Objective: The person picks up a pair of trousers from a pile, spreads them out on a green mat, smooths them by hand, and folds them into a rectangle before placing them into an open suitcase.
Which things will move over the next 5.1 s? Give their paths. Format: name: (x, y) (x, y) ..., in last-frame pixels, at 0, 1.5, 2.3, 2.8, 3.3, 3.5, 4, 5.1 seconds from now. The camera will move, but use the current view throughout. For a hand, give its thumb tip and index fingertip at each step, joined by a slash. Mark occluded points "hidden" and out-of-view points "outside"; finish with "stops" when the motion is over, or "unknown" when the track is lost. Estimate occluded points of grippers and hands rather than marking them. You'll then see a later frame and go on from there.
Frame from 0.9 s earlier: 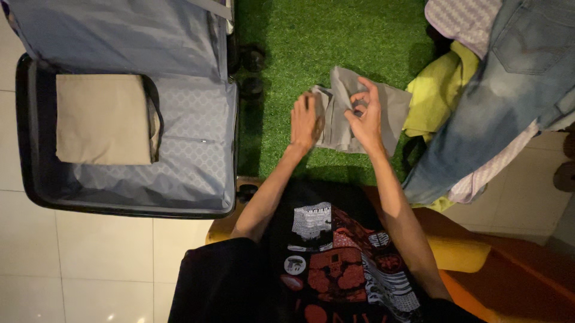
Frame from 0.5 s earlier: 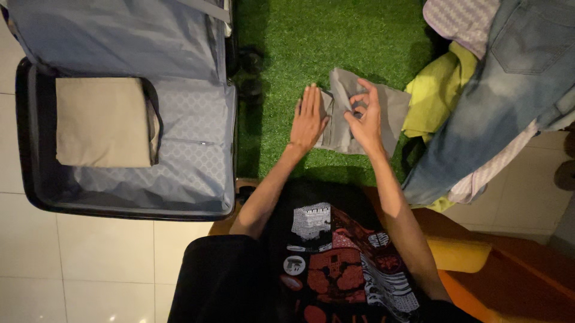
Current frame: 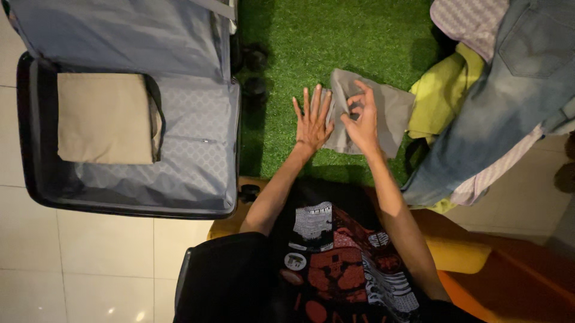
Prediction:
folded gray trousers: (364, 117) (359, 116) (359, 116) (353, 109) (349, 120) (343, 124) (272, 132) (199, 141)
left hand: (333, 121)/(328, 93) (333, 114)/(326, 82) (329, 117)/(316, 93) (319, 105)/(307, 97) (313, 119)/(298, 117) (311, 130)/(301, 126) (197, 182)/(211, 161) (176, 171)/(169, 169)
right hand: (345, 114)/(356, 80) (338, 110)/(349, 85) (368, 112)/(385, 90) (371, 147)/(363, 145) (369, 137)/(366, 132) (367, 134)/(363, 128) (308, 135)/(302, 114) (231, 128)/(241, 108)

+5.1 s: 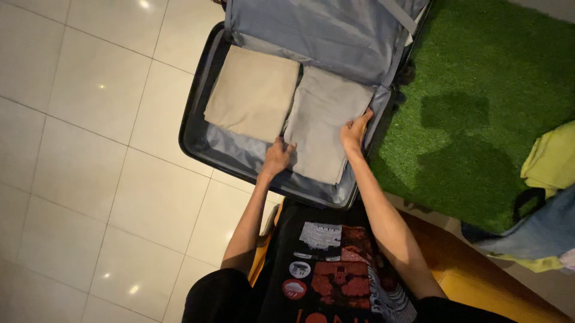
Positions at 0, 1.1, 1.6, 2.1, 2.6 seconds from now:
left hand: (295, 144)/(284, 142) (312, 137)/(302, 109) (314, 144)/(300, 114) (316, 106)/(309, 79) (314, 128)/(305, 97)
right hand: (352, 122)/(368, 106) (328, 108)/(339, 83) (321, 115)/(333, 89) (325, 113)/(343, 89) (317, 126)/(340, 101)

